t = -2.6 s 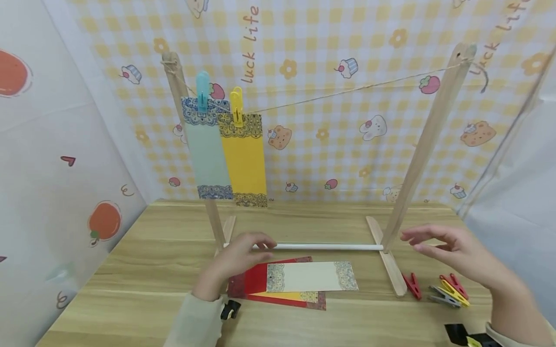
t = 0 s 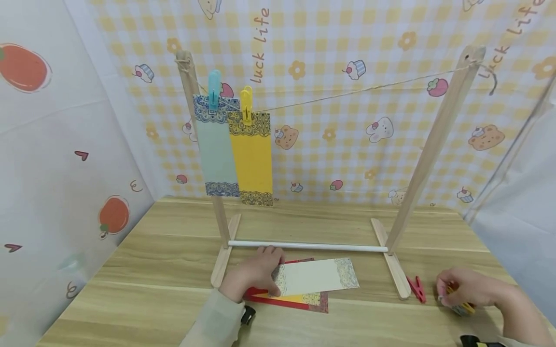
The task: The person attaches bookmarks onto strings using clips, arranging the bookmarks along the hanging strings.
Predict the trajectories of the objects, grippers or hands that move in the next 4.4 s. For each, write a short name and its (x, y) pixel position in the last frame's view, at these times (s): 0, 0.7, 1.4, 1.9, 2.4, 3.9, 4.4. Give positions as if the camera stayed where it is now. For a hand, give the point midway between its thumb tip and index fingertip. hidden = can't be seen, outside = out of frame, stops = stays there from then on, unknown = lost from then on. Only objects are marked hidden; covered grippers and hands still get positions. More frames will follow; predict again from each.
cream bookmark: (314, 277) (313, 275) (310, 270) (308, 250) (305, 235) (292, 191) (279, 175)
gray clip: (452, 304) (446, 290) (434, 271) (429, 269) (412, 262) (350, 193) (335, 164)
left hand: (279, 283) (281, 274) (279, 271) (273, 258) (267, 248) (256, 219) (250, 208)
right hand: (445, 302) (438, 285) (429, 267) (422, 263) (408, 256) (350, 189) (334, 155)

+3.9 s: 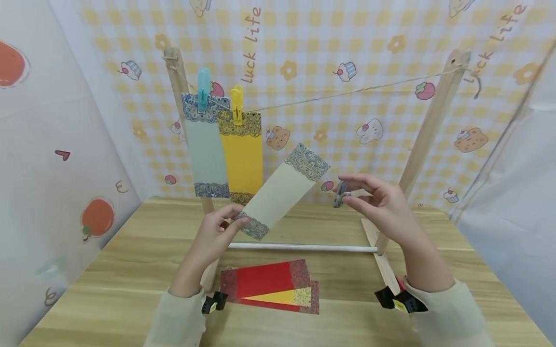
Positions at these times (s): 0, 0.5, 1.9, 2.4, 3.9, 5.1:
cream bookmark: (283, 192) (271, 175) (277, 168) (279, 169) (273, 165) (279, 166)
gray clip: (341, 194) (325, 165) (293, 100) (290, 92) (280, 107) (278, 109)
left hand: (246, 220) (240, 209) (257, 205) (260, 206) (259, 203) (253, 203)
right hand: (341, 190) (325, 155) (291, 86) (288, 74) (273, 93) (293, 99)

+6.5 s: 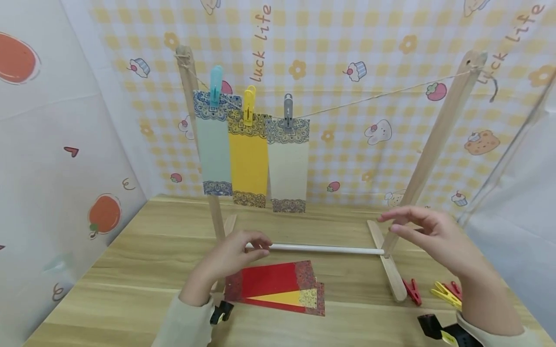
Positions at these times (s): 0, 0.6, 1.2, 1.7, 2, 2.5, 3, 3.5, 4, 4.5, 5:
red clip: (412, 291) (412, 291) (412, 291) (413, 297) (413, 301) (415, 305) (420, 300) (420, 290) (419, 286) (417, 280) (415, 278)
left hand: (268, 253) (265, 260) (256, 269) (256, 276) (255, 281) (255, 287) (254, 288) (256, 284) (256, 285) (258, 281) (261, 282)
right hand: (385, 222) (411, 250) (412, 271) (407, 291) (410, 298) (411, 300) (417, 297) (411, 279) (408, 279) (405, 272) (402, 273)

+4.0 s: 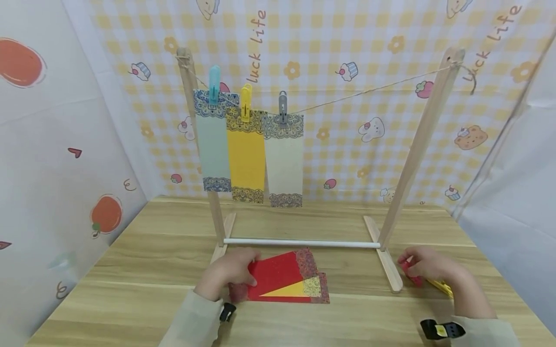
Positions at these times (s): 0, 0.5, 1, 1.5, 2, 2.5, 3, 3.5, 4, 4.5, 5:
red bookmark: (275, 273) (275, 273) (277, 273) (281, 271) (284, 261) (286, 251) (288, 237) (294, 221) (302, 207) (310, 194) (311, 181)
red clip: (411, 273) (409, 268) (407, 265) (397, 263) (388, 259) (380, 255) (371, 240) (358, 205) (352, 174) (342, 142) (331, 107)
left hand: (256, 279) (257, 274) (260, 275) (263, 271) (263, 265) (264, 257) (263, 246) (268, 235) (276, 224) (285, 214) (293, 205)
right hand: (403, 270) (400, 264) (397, 265) (387, 260) (378, 256) (371, 248) (365, 234) (355, 201) (351, 166) (340, 134) (329, 97)

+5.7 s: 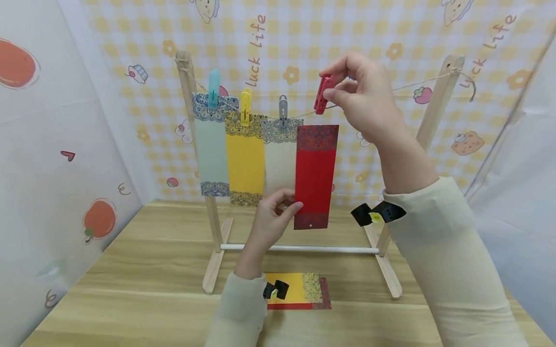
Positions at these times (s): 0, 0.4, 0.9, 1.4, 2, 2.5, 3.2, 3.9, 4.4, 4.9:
red clip: (324, 94) (321, 102) (320, 108) (320, 108) (319, 108) (317, 113) stops
left hand: (299, 204) (297, 202) (301, 201) (303, 197) (303, 195) (301, 198) (291, 209) (285, 234) (270, 248) (267, 261)
right hand: (320, 83) (316, 92) (314, 99) (315, 98) (311, 96) (318, 94) (335, 101) (350, 150) (366, 191) (397, 227)

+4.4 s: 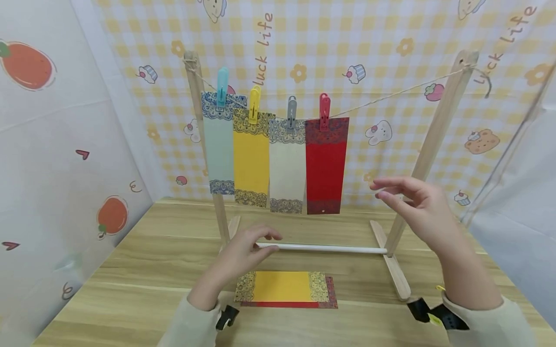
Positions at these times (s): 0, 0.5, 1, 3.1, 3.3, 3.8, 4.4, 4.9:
yellow clip: (441, 290) (441, 290) (441, 290) (453, 295) (451, 290) (448, 289) (441, 282) (436, 277)
left hand: (278, 246) (274, 260) (275, 271) (263, 291) (263, 292) (263, 292) (262, 285) (264, 285)
right hand: (376, 190) (407, 227) (430, 246) (442, 289) (438, 280) (433, 282) (428, 276) (423, 273)

